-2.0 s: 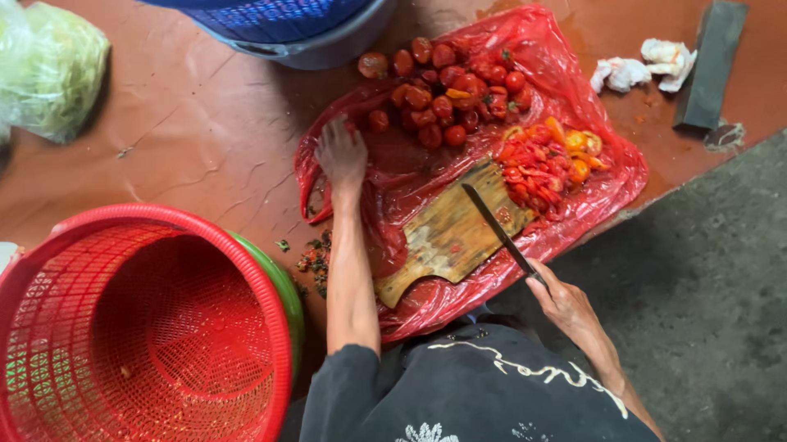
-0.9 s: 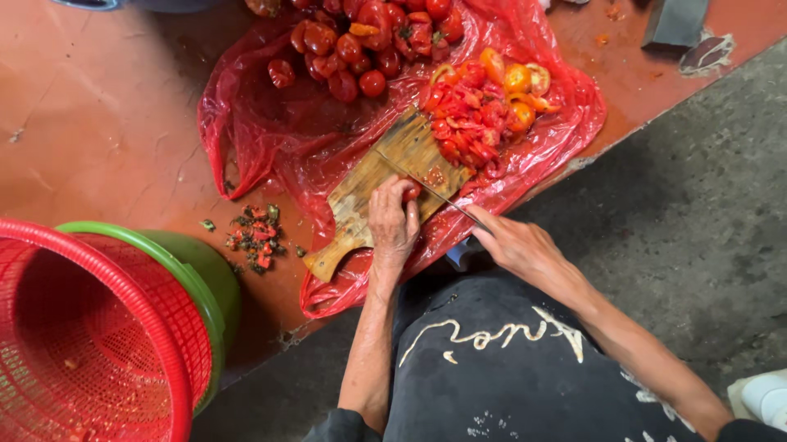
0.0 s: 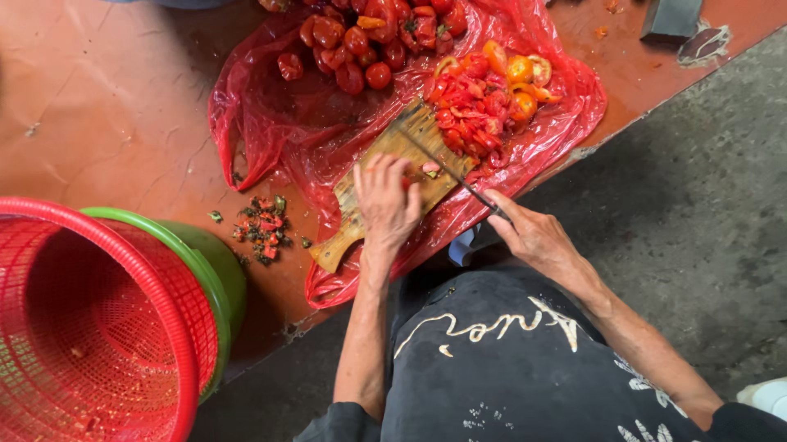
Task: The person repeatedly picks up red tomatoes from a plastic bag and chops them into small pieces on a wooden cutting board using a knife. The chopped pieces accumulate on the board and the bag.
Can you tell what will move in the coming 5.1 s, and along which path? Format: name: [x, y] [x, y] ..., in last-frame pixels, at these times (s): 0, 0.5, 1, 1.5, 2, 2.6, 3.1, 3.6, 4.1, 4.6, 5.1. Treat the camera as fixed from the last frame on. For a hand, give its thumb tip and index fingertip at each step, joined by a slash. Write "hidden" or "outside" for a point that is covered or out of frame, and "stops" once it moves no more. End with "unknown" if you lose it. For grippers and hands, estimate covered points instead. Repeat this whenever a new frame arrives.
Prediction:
kitchen knife: [453, 173] [453, 185] [444, 183] [439, 172] [438, 174] [469, 172] [442, 191] [460, 174] [440, 188] [425, 188] [448, 188]
left hand: [413, 184]/[406, 163] [306, 196]/[299, 181] [403, 185]/[394, 167] [405, 181]/[393, 162] [406, 182]/[396, 163] [405, 182]/[397, 163] [410, 179]/[393, 166] [406, 183]/[393, 167] [406, 183]/[392, 169] [406, 184]/[391, 172] [401, 189]/[391, 177]
right hand: [492, 221]/[489, 188] [497, 232]/[488, 202] [489, 227]/[481, 195] [486, 221]/[479, 188] [485, 215]/[474, 186] [513, 222]/[505, 186] [497, 233]/[488, 199] [504, 218]/[497, 187] [489, 222]/[481, 190] [477, 228]/[469, 196] [499, 234]/[490, 202]

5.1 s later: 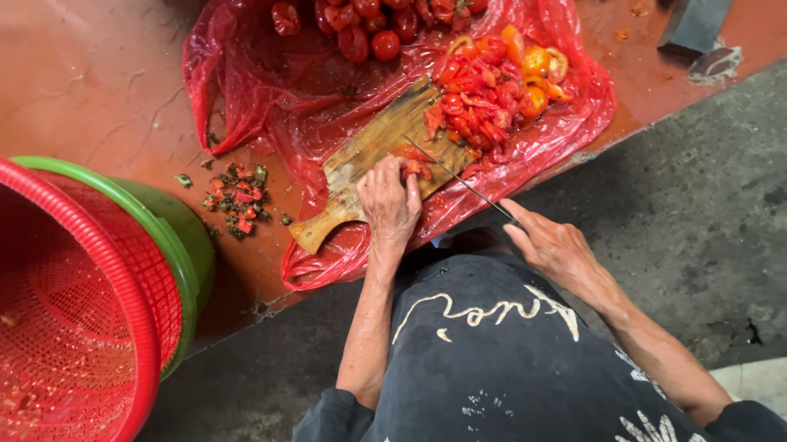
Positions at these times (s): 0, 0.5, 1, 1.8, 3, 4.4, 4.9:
kitchen knife: [461, 180] [455, 190] [422, 172] [484, 189] [407, 206] [503, 193] [464, 145]
oval red tomato: [353, 44] [353, 44] [353, 44] [353, 44] [353, 44] [445, 159] [448, 157]
left hand: [411, 175]/[403, 161] [407, 173]/[401, 164] [403, 175]/[397, 166] [404, 176]/[398, 163] [316, 117]/[320, 110] [446, 168]/[440, 143] [448, 172]/[443, 146]
right hand: [508, 234]/[504, 200] [505, 234]/[499, 200] [472, 216]/[466, 185] [531, 240]/[526, 206] [472, 240]/[461, 212] [528, 234]/[529, 197] [502, 196]/[501, 161]

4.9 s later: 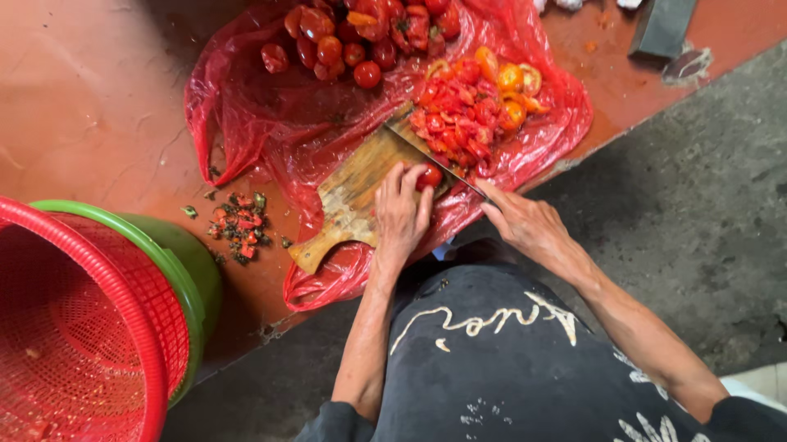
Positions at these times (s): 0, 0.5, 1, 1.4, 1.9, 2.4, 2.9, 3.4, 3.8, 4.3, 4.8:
kitchen knife: [440, 165] [456, 192] [473, 202] [439, 174] [462, 204] [452, 194] [432, 181] [480, 145] [465, 165] [445, 174] [471, 194]
oval red tomato: [428, 177] [422, 179] [421, 174] [419, 177] [418, 176] [416, 175] [412, 176] hidden hidden hidden hidden
round red tomato: [366, 75] [366, 75] [366, 75] [366, 75] [366, 75] [366, 75] [366, 75] [366, 75] [375, 101] [419, 167] [419, 170]
left hand: [428, 190]/[420, 167] [424, 191]/[416, 168] [425, 187]/[410, 166] [424, 185]/[413, 165] [418, 189]/[410, 170] [418, 184]/[407, 170] [417, 183]/[410, 172] [391, 103]/[380, 85] [385, 102]/[372, 80] [426, 179]/[416, 162] [422, 179]/[414, 166]
right hand: [481, 209]/[476, 177] [502, 238]/[494, 205] [511, 246]/[504, 211] [483, 220]/[475, 190] [509, 252]/[502, 219] [500, 243]/[493, 210] [480, 225]/[473, 195] [514, 209]/[514, 176] [503, 219]/[499, 190] [491, 223]/[484, 191] [519, 244]/[514, 211]

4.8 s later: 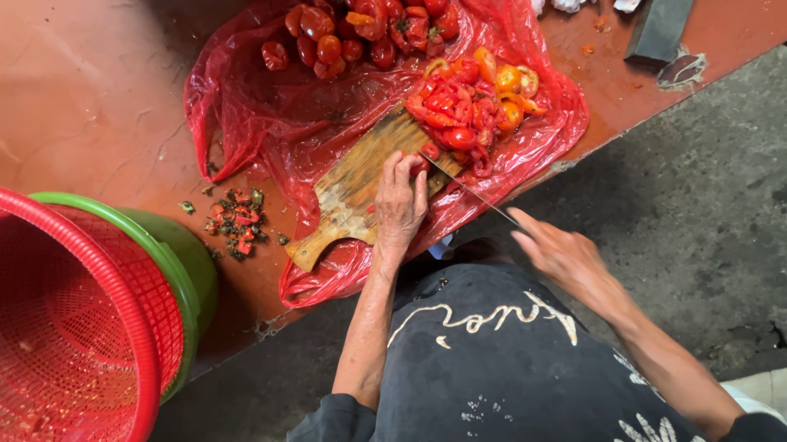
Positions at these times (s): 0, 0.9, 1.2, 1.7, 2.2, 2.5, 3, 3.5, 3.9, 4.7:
kitchen knife: [470, 190] [485, 196] [466, 198] [476, 204] [476, 196] [479, 202] [437, 176] [434, 174] [414, 162] [458, 179]
large orange-red tomato: [369, 17] [369, 17] [369, 17] [369, 17] [369, 17] [369, 17] [369, 17] [369, 17] [369, 17] [398, 14]
left hand: [422, 174]/[414, 160] [423, 179]/[415, 165] [420, 176]/[412, 160] [424, 175]/[418, 160] [430, 178]/[424, 160] [419, 180]/[409, 157] [411, 174]/[401, 160] [408, 176]/[401, 161] [412, 174]/[405, 162] [379, 30]/[381, 0]
right hand: [517, 241]/[513, 208] [521, 242]/[518, 213] [511, 249]/[507, 217] [516, 247]/[512, 218] [515, 245]/[511, 218] [517, 247]/[513, 215] [479, 220]/[471, 186] [483, 226]/[477, 194] [455, 205]/[452, 175] [499, 227]/[496, 195]

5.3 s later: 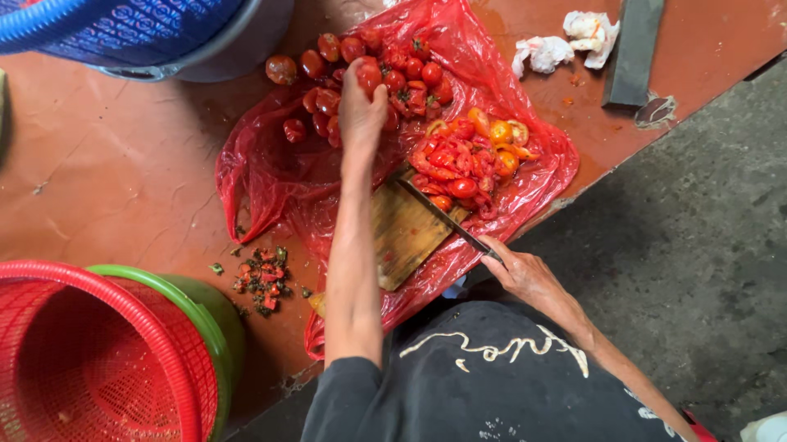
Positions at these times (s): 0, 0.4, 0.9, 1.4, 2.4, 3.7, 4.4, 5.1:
kitchen knife: [446, 220] [434, 214] [431, 217] [429, 221] [420, 214] [413, 217] [450, 239] [454, 227]
large orange-red tomato: [366, 77] [412, 225] [404, 219] [407, 224] [404, 223] [404, 223] [401, 216] [399, 225]
left hand: [383, 84]/[361, 57] [424, 224]/[411, 201] [410, 232]/[398, 208] [414, 232]/[401, 211] [414, 231]/[397, 216] [413, 233]/[399, 216] [411, 233]/[394, 218] [407, 235]/[395, 221]
right hand: [486, 262]/[483, 237] [477, 253]/[466, 233] [471, 259]/[464, 229] [472, 260]/[465, 230] [467, 257]/[457, 227] [461, 254]/[450, 225] [507, 280]/[495, 250] [498, 264]/[487, 235]

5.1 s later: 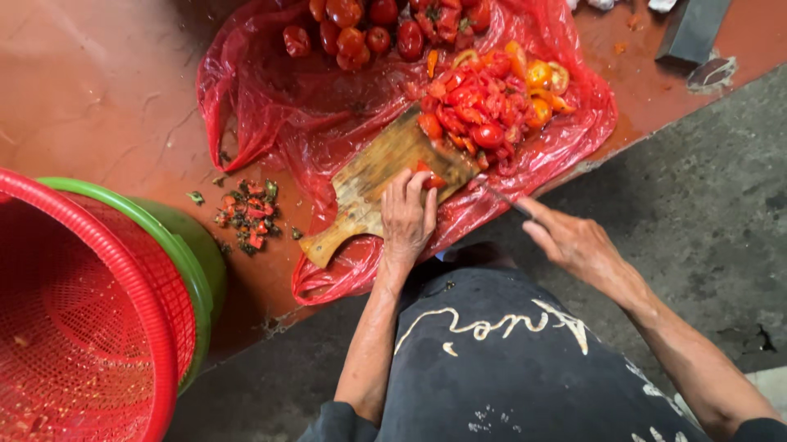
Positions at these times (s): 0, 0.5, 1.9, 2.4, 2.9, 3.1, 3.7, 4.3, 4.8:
kitchen knife: [487, 188] [441, 183] [470, 193] [463, 191] [456, 193] [446, 189] [450, 199] [481, 167] [461, 159]
small wrinkled red tomato: [296, 41] [296, 41] [296, 41] [296, 41] [296, 41] [296, 41] [296, 41] [336, 56] [445, 161]
left hand: [434, 190]/[425, 173] [435, 193]/[423, 176] [431, 188]/[420, 172] [430, 188]/[420, 176] [430, 189]/[419, 178] [431, 188]/[421, 179] [352, 132]/[354, 124] [340, 70]/[329, 50] [418, 155]/[411, 156]
right hand: [529, 233]/[522, 201] [490, 229]/[482, 199] [523, 240]/[513, 206] [517, 240]/[508, 206] [509, 239]/[501, 206] [495, 237]/[487, 206] [495, 241]/[491, 209] [509, 222]/[514, 196] [491, 209]/[489, 183]

